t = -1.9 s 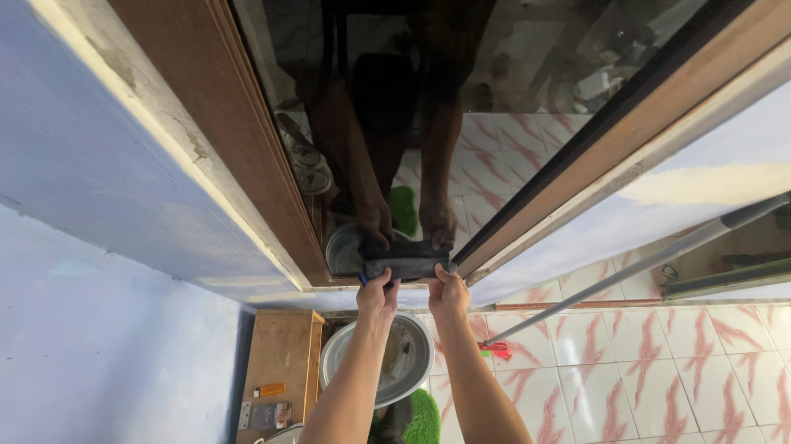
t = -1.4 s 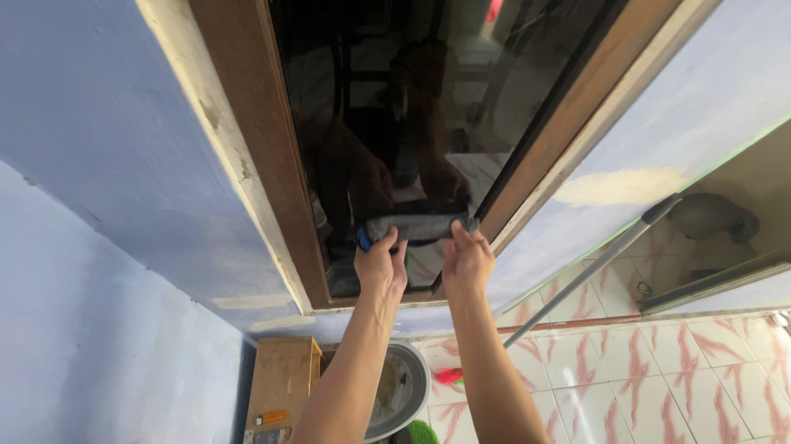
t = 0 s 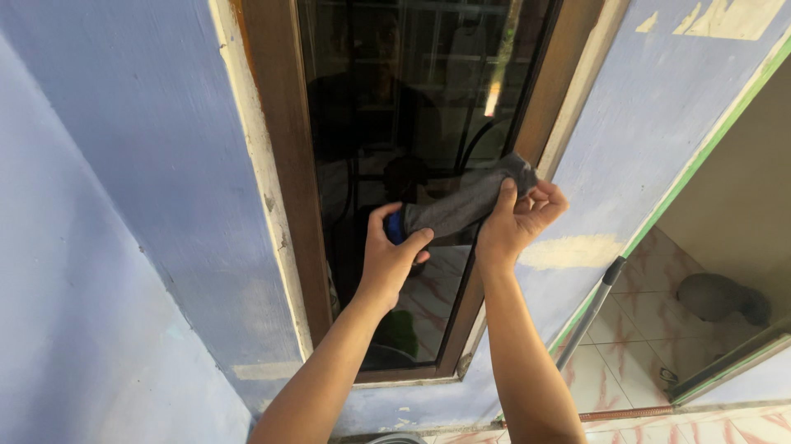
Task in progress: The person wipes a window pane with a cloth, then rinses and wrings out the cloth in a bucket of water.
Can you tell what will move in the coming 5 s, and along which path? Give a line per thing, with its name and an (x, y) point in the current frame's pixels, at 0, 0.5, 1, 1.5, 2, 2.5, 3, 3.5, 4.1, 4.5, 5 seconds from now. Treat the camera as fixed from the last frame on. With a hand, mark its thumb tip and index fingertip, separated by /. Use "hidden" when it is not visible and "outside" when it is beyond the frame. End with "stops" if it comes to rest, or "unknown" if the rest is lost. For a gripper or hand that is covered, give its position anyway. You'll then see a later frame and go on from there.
dark gray cloth with blue trim: (460, 205) (481, 128) (410, 63) (334, 37) (349, 225) (367, 313) (480, 364) (443, 378) (421, 430) (406, 419) (411, 437)
left hand: (430, 229)/(407, 206) (424, 175)/(419, 148) (414, 84)/(404, 52) (399, 156)/(381, 160) (411, 273)/(402, 277) (427, 332)/(427, 337) (470, 358)/(470, 363) (437, 409)/(428, 399) outside/(391, 434) (404, 438)/(391, 417) outside/(401, 424)
right hand: (506, 182)/(538, 181) (471, 119)/(528, 104) outside (335, 107)/(315, 53) (359, 261)/(340, 237) (393, 331)/(366, 316) (452, 349)/(451, 347) (450, 364)/(444, 343) (436, 417)/(424, 394) (423, 418)/(414, 398) outside/(409, 419)

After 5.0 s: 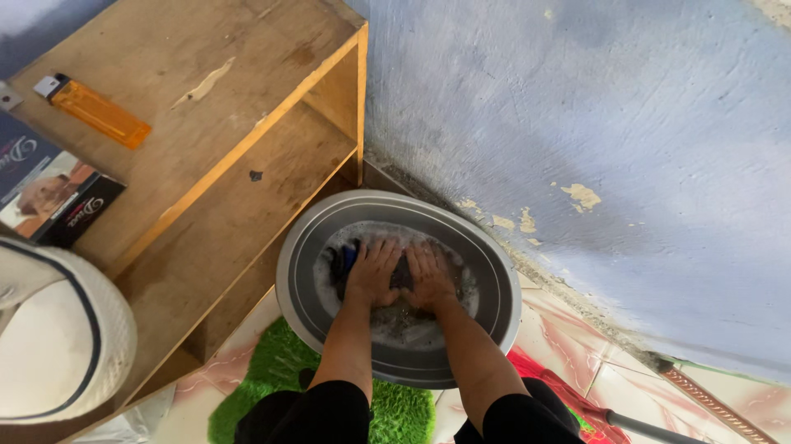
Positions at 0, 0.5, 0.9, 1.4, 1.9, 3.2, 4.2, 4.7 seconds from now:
dark gray cloth with blue trim: (398, 269) (398, 264) (422, 235) (411, 235) (410, 244) (412, 247) (413, 251) (394, 257)
left hand: (399, 291)/(396, 245) (401, 283)/(398, 245) (412, 251)/(404, 224) (417, 232)/(403, 203) (423, 218)/(397, 209) (431, 224)/(428, 197) (425, 210)/(423, 192) (389, 204)/(383, 204)
right hand: (402, 290)/(412, 245) (412, 269)/(407, 254) (448, 250)/(449, 235) (393, 272)/(403, 219) (389, 274)/(385, 247) (414, 264)/(398, 256) (406, 261)/(393, 263) (386, 278)/(408, 265)

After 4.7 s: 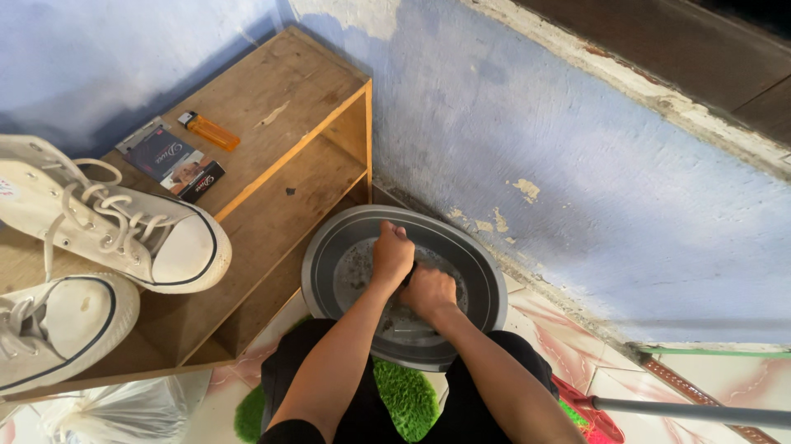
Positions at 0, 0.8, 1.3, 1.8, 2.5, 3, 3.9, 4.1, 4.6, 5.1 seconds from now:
dark gray cloth with blue trim: (407, 273) (413, 270) (405, 274) (425, 268) (407, 283) (422, 266) (401, 295) (399, 294) (410, 260) (409, 277)
left hand: (402, 228)/(397, 229) (411, 209)/(416, 223) (391, 220)/(392, 236) (438, 236)/(440, 236) (397, 231)/(403, 258) (438, 242)/(443, 227) (401, 243)/(400, 265) (400, 244)/(398, 268) (404, 238)/(392, 258) (408, 249)/(398, 256)
right hand: (400, 290)/(419, 280) (394, 292)/(404, 280) (402, 293)/(414, 274) (424, 279)/(407, 280) (394, 302)/(415, 287) (433, 272)/(414, 282) (391, 307)/(411, 307) (394, 306)/(407, 308) (395, 283)/(413, 278) (418, 280)/(417, 278)

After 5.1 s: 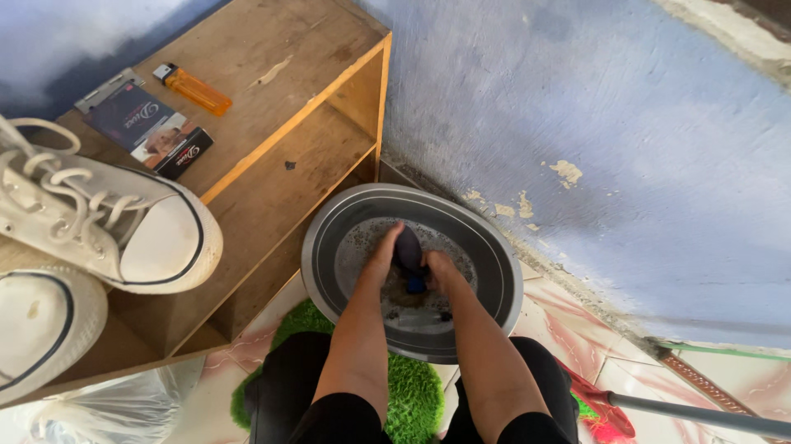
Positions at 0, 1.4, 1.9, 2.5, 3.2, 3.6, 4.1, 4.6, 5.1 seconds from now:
dark gray cloth with blue trim: (409, 257) (415, 268) (420, 266) (424, 250) (430, 240) (428, 255) (421, 250) (427, 254) (415, 255)
left hand: (408, 228)/(397, 234) (399, 274)/(405, 247) (417, 284)/(415, 249) (426, 263)/(423, 241) (430, 221)/(422, 215) (440, 237)/(438, 208) (436, 216)/(421, 218) (445, 231)/(446, 206) (417, 208)/(406, 212)
right hand: (418, 260)/(416, 257) (427, 272)/(433, 261) (425, 281)/(440, 255) (443, 264)/(438, 250) (406, 260)/(413, 229) (429, 269)/(411, 266) (401, 268)/(415, 260) (426, 272)/(415, 265) (406, 268)/(424, 261)

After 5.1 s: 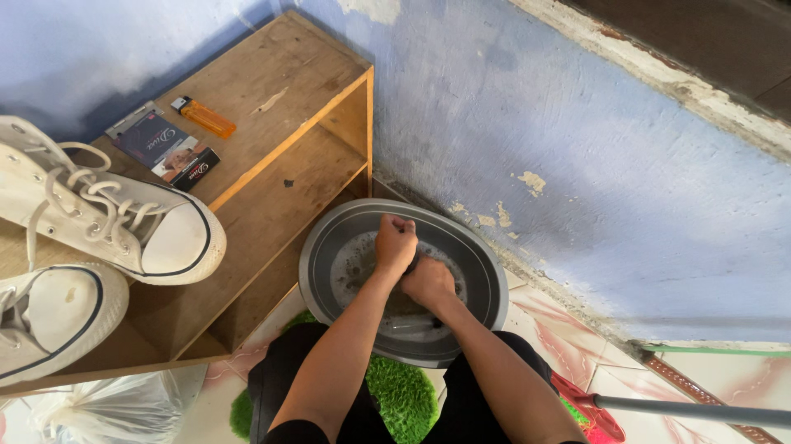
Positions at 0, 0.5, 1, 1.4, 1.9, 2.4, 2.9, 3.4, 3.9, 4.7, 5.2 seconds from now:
dark gray cloth with blue trim: (410, 263) (420, 259) (407, 268) (426, 250) (417, 263) (402, 291) (404, 289) (415, 256) (408, 265) (415, 272) (412, 277)
left hand: (412, 219)/(402, 223) (434, 218)/(433, 213) (405, 222)/(400, 231) (421, 221)/(423, 205) (422, 217)/(427, 225) (403, 254)/(400, 257) (402, 252)/(398, 258) (428, 228)/(401, 230) (392, 283)/(390, 259) (418, 291)/(410, 255) (386, 277)/(390, 261)
right hand: (402, 275)/(419, 269) (418, 266)/(406, 270) (399, 280)/(415, 269) (427, 249)/(413, 258) (400, 281)/(411, 277) (397, 300)/(414, 295) (398, 296)/(413, 284) (424, 255)/(421, 242) (428, 273)/(432, 251) (419, 296)/(428, 259) (429, 281)/(435, 263)

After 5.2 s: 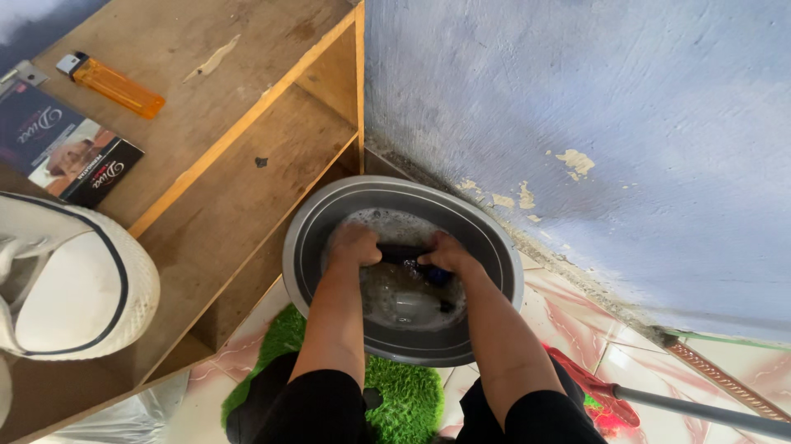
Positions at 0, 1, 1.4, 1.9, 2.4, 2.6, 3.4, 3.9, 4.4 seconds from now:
dark gray cloth with blue trim: (400, 255) (408, 263) (429, 244) (422, 233) (423, 248) (418, 237) (423, 242) (414, 246) (428, 248)
left hand: (372, 257)/(375, 237) (406, 281)/(407, 243) (419, 260)/(413, 240) (426, 216)/(421, 196) (442, 224)/(435, 193) (435, 206)/(417, 197) (435, 201)/(434, 183) (410, 192)/(400, 199) (440, 194)/(440, 176)
right hand: (419, 259)/(425, 238) (419, 267)/(416, 249) (449, 262)/(444, 245) (406, 263)/(404, 235) (418, 271)/(406, 271) (395, 263)/(402, 262) (418, 253)/(407, 257) (400, 264)/(424, 245) (425, 252)/(409, 258)

